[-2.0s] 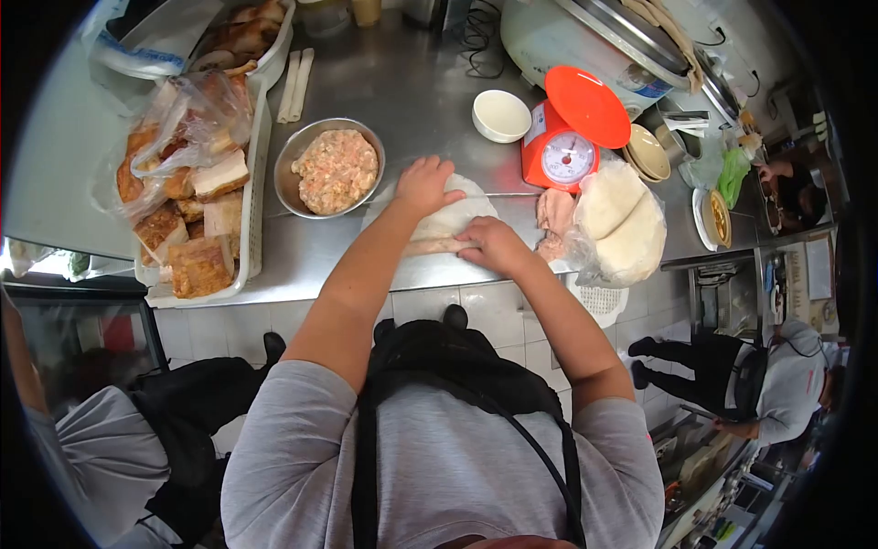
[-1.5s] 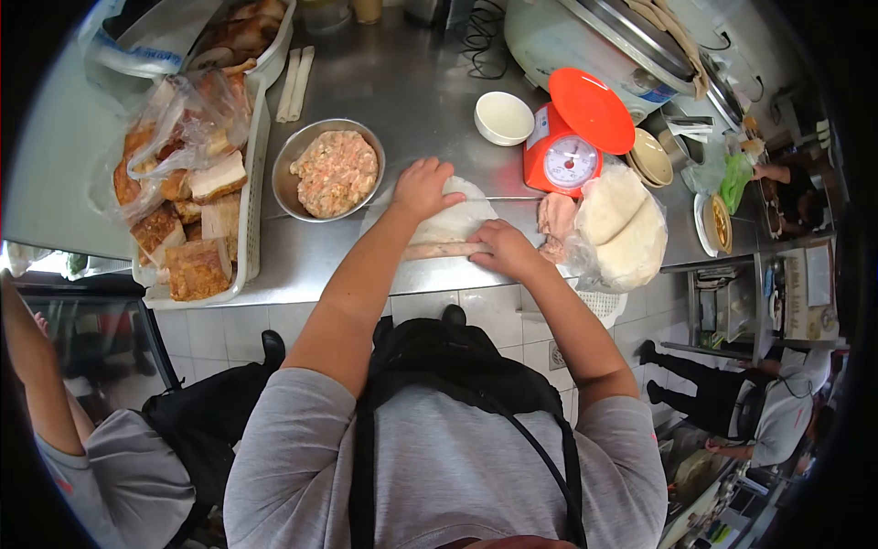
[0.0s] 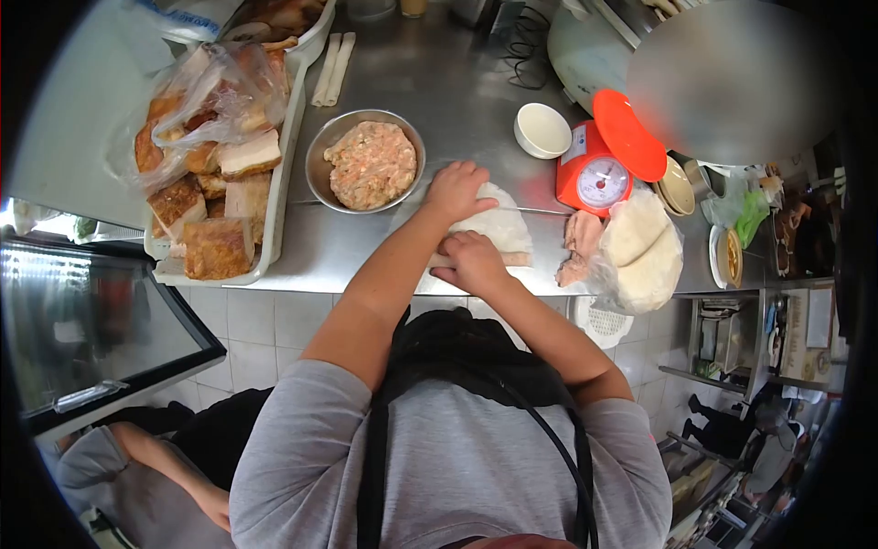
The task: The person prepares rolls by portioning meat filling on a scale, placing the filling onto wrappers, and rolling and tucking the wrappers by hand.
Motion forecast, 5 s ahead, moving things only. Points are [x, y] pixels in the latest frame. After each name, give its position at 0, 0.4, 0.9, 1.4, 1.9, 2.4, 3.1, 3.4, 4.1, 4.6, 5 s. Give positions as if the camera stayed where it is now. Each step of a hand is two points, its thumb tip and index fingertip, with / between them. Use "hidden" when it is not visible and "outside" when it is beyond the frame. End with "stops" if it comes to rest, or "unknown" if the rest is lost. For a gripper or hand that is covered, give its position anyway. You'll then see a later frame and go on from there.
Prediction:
meat-filled spring roll: [462, 257] [459, 258] [463, 257] [461, 246] [459, 245] [458, 233] [462, 217] [463, 218] [463, 218] [463, 216] [456, 216]
left hand: [491, 203]/[483, 182] [471, 208]/[475, 189] [418, 275]/[418, 256] [419, 256]/[418, 239] [448, 258]/[453, 240] [432, 238]/[430, 226] [460, 231]/[465, 214] [458, 232]/[464, 214] [459, 231]/[465, 213] [459, 229]/[462, 212] [426, 229]/[424, 207]
right hand: [438, 275]/[445, 254] [418, 275]/[423, 255] [499, 270]/[500, 253] [500, 250]/[504, 235] [462, 258]/[459, 238] [488, 243]/[486, 226] [471, 227]/[466, 215] [536, 157]/[542, 141] [518, 195]/[486, 193] [561, 157]/[547, 143] [500, 189]/[470, 184]

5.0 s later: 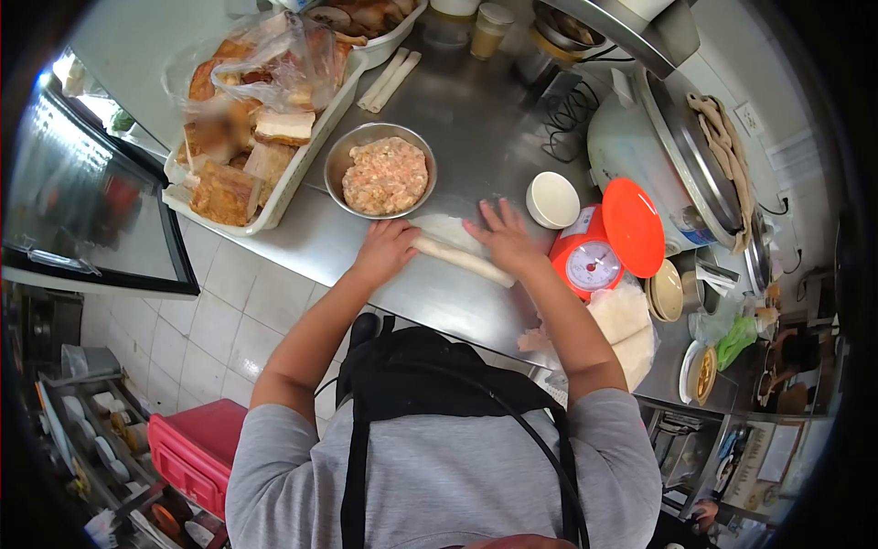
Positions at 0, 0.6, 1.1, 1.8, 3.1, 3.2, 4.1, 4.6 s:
meat-filled spring roll: [444, 251] [437, 251] [441, 251] [431, 247] [455, 240] stops
left hand: [413, 253]/[418, 232] [414, 254]/[419, 234] [393, 246]/[395, 225] [394, 247]/[394, 228] [438, 246]/[441, 229] [440, 242]/[444, 229] [449, 235]/[457, 222] [449, 242]/[456, 214]
right hand: [494, 241]/[469, 227] [447, 233]/[426, 221] [540, 219]/[536, 196] [428, 234]/[406, 229] [468, 255]/[467, 237] [468, 242]/[468, 224] [464, 234]/[464, 222] [464, 242]/[465, 219]

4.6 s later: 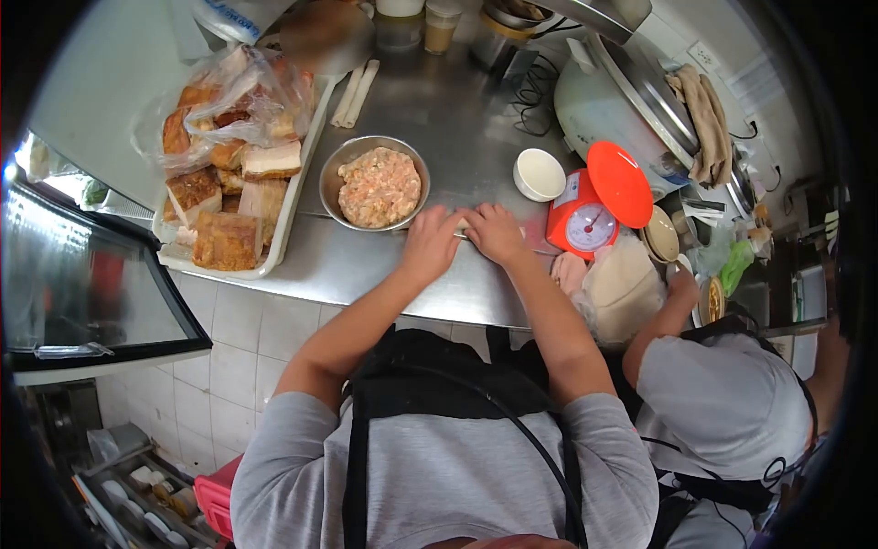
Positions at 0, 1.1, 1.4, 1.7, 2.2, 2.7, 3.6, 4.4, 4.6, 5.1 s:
meat-filled spring roll: [462, 229] [439, 210] [410, 212] [369, 211] [316, 213] [325, 231] [329, 232] [296, 233] [291, 238] [266, 246]
left hand: [456, 236]/[457, 208] [457, 210]/[458, 198] [434, 215]/[434, 210] [396, 215]/[398, 204] [340, 211]/[338, 201] [347, 239]/[349, 220] [340, 220]/[345, 197] [318, 234]/[320, 221] [315, 239]/[318, 227] [291, 245]/[296, 230]
right hand: [467, 233]/[463, 211] [457, 241]/[448, 195] [421, 249]/[408, 200] [380, 256]/[372, 205] [329, 254]/[317, 205] [337, 228]/[327, 219] [344, 269]/[333, 251] [295, 262]/[294, 228] [285, 281]/[289, 233] [264, 298]/[264, 241]

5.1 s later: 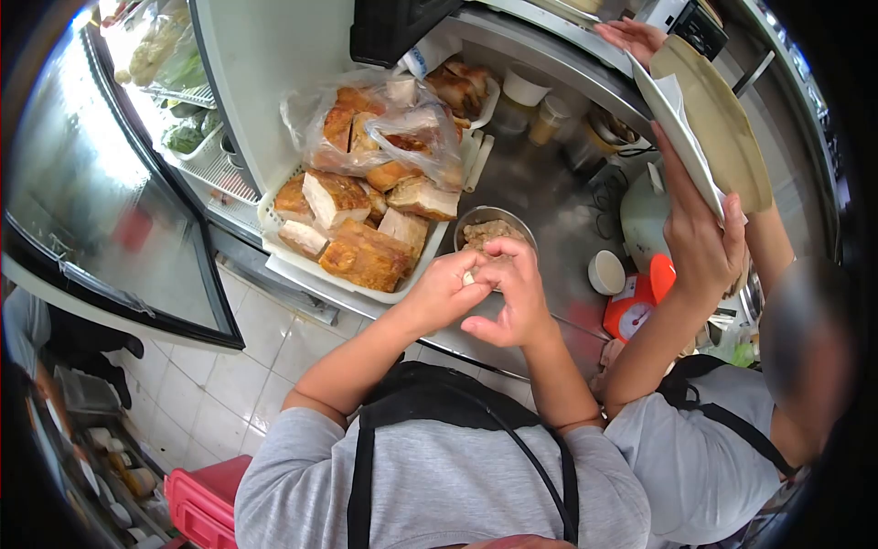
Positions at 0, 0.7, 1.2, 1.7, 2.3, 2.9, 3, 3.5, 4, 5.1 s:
meat-filled spring roll: [469, 279] [424, 271] [370, 272] [253, 283] [254, 294] [248, 319] [249, 323] [244, 329] [257, 318] [289, 299]
left hand: [489, 284]/[488, 273] [444, 275]/[447, 265] [392, 267]/[395, 264] [167, 281]/[179, 262] [274, 300]/[268, 278] [266, 314]/[264, 303] [264, 315]/[261, 301] [260, 307]/[247, 297] [267, 303]/[256, 294] [307, 288]/[304, 286]
right hand: [465, 322]/[483, 274] [413, 321]/[426, 268] [370, 322]/[370, 254] [333, 314]/[321, 291] [254, 309]/[242, 291] [248, 311]/[222, 314] [250, 309]/[228, 312] [248, 310]/[243, 304] [263, 301]/[243, 305] [306, 285]/[283, 289]

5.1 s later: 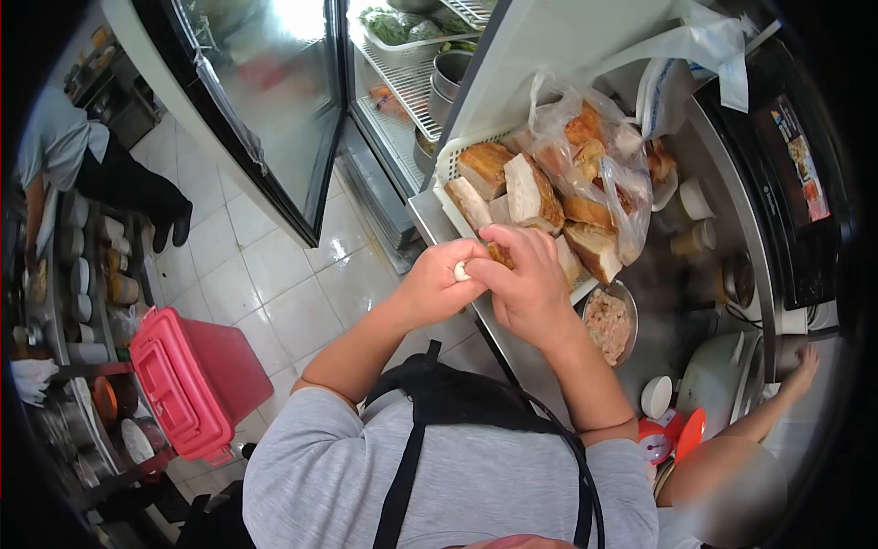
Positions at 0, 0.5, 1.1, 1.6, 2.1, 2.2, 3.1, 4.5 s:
meat-filled spring roll: [462, 272] [503, 285] [676, 313] [628, 248] stops
glass refrigerator door: [268, 82] [268, 82] [268, 82] [268, 82] [338, 32] [346, 35] [424, 24] [478, 55]
left hand: [488, 275]/[484, 270] [485, 217]/[519, 229] [517, 216]/[532, 205] [162, 162]/[114, 202] [162, 84]/[184, 75] [180, 78]/[197, 71] [434, 22]/outside [605, 492]/[612, 485]
right hand: [496, 275]/[476, 266] [484, 318]/[486, 270] [681, 300]/[675, 297] [627, 245]/[624, 245] [664, 311]/[663, 305] [663, 323]/[663, 316] [632, 460]/[638, 458] [660, 507]/[657, 508]

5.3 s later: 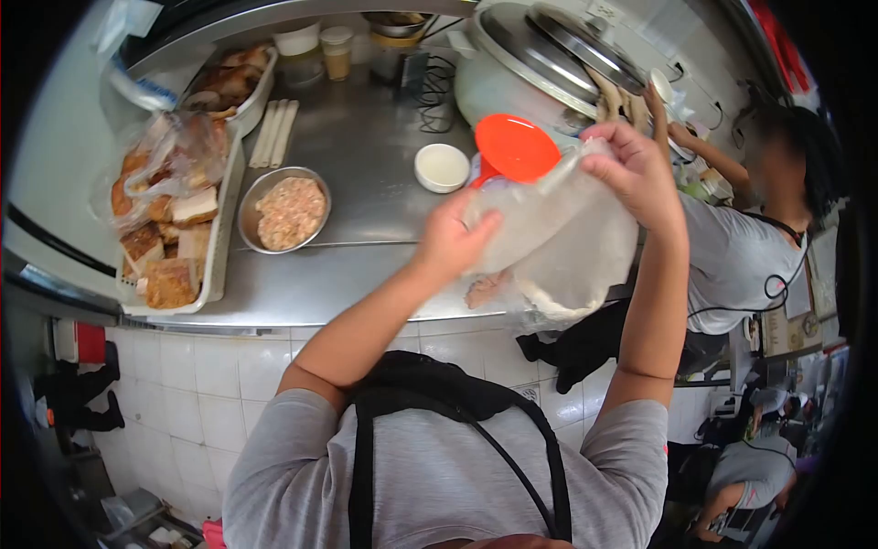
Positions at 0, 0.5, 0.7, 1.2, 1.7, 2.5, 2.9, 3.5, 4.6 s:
thin round wrapper sheet: [546, 220] [408, 240] [379, 270] [396, 268] [396, 265] [377, 280] stops
handful of minced meat filling: hidden hidden hidden hidden hidden hidden [258, 214] [274, 218] [526, 138]
left hand: [505, 223]/[485, 183] [329, 253]/[332, 244] [310, 291]/[317, 279] [322, 260]/[332, 250] [368, 321]/[373, 305] [251, 230]/[254, 233] [249, 238]/[245, 215] [248, 236]/[242, 212] [238, 244]/[238, 229]
right hand: [582, 156]/[584, 140] [426, 288]/[430, 283] [394, 303]/[400, 294] [439, 249]/[446, 253] [438, 293]/[451, 287] [308, 215]/[316, 204] [254, 226]/[265, 206] [274, 237]/[278, 213] [518, 137]/[516, 134]

